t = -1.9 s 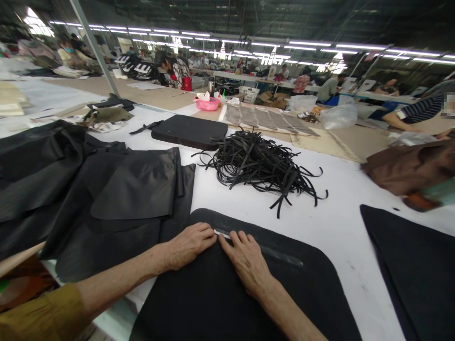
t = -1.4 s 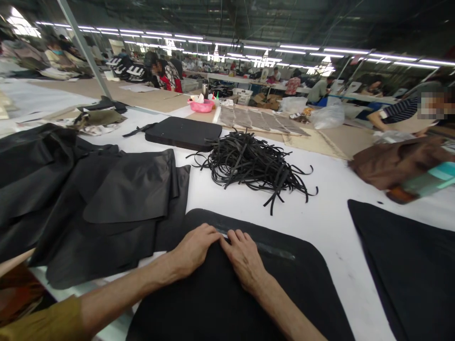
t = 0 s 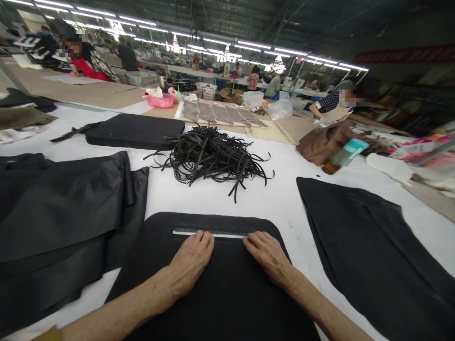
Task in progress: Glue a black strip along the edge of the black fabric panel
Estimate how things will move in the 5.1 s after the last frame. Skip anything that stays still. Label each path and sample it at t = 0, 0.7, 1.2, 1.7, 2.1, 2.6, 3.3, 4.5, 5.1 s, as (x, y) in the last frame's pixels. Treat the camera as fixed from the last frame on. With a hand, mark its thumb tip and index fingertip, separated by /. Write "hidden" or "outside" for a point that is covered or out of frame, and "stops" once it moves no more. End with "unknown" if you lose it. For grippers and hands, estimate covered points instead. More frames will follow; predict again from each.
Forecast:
black fabric panel with slit: (217, 294) (220, 295) (214, 288) (196, 283) (194, 280) (196, 277) (202, 281) (199, 277) (195, 277)
left hand: (200, 259)/(214, 240) (208, 250)/(225, 237) (181, 254)/(194, 240) (169, 229)/(178, 233) (174, 229)/(179, 232) (178, 226)/(179, 230) (177, 225)/(178, 229) (176, 221)/(178, 225) (175, 223)/(177, 224)
right hand: (251, 246)/(243, 243) (275, 250)/(260, 241) (261, 254)/(248, 243) (199, 232)/(197, 233) (193, 231)/(190, 233) (191, 223)/(189, 222) (231, 229)/(228, 231) (235, 223)/(234, 230) (236, 223)/(235, 230)

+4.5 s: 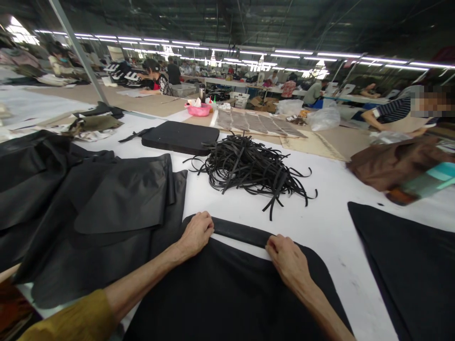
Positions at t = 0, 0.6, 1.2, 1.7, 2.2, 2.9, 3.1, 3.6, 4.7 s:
black fabric panel with slit: (231, 296) (227, 294) (230, 293) (233, 295) (234, 296) (237, 298) (239, 299) (241, 301) (243, 305)
left hand: (210, 228)/(212, 233) (209, 230)/(212, 232) (212, 230)/(219, 235) (214, 247)/(225, 239) (213, 250)/(228, 237) (215, 253)/(224, 240) (216, 253)/(230, 239) (227, 258)/(255, 244) (245, 270)/(260, 255)

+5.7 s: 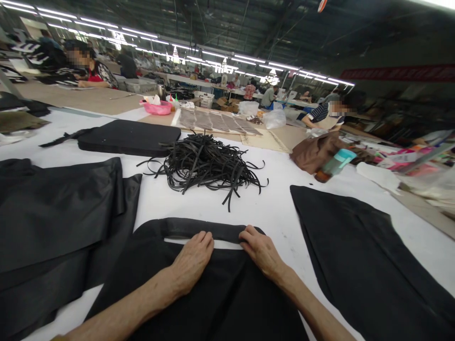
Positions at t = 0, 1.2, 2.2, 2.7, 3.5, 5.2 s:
black fabric panel with slit: (203, 296) (203, 300) (201, 298) (198, 305) (203, 311) outside
left hand: (197, 264)/(214, 241) (210, 266)/(233, 241) (226, 260)/(244, 238) (245, 279)/(250, 257) (164, 255)/(170, 232) (92, 307)/(104, 310)
right hand: (245, 243)/(241, 243) (246, 242)/(243, 242) (259, 300)/(254, 275) (269, 305)/(258, 286) (260, 252)/(245, 238) outside

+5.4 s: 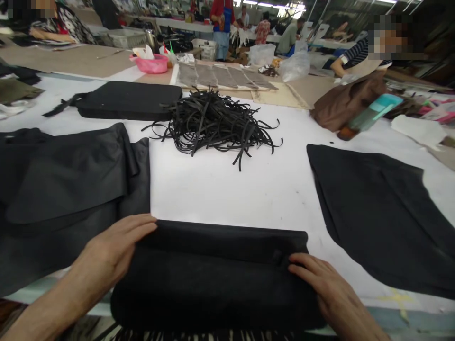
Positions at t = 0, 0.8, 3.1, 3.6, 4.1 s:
black fabric panel with slit: (219, 277) (221, 277) hidden hidden (223, 255)
left hand: (139, 245)/(161, 232) (208, 278)/(229, 255) unknown
right hand: (323, 290)/(288, 271) (248, 271)/(230, 252) unknown

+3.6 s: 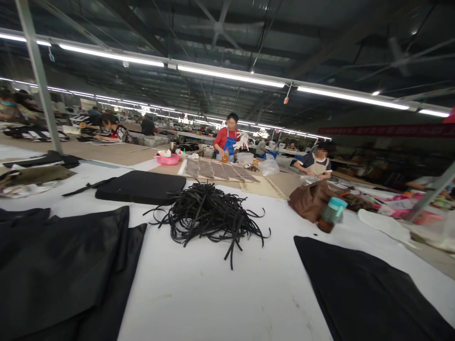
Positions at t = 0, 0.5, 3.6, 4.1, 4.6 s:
black fabric panel with slit: hidden outside (230, 302) (284, 325) outside

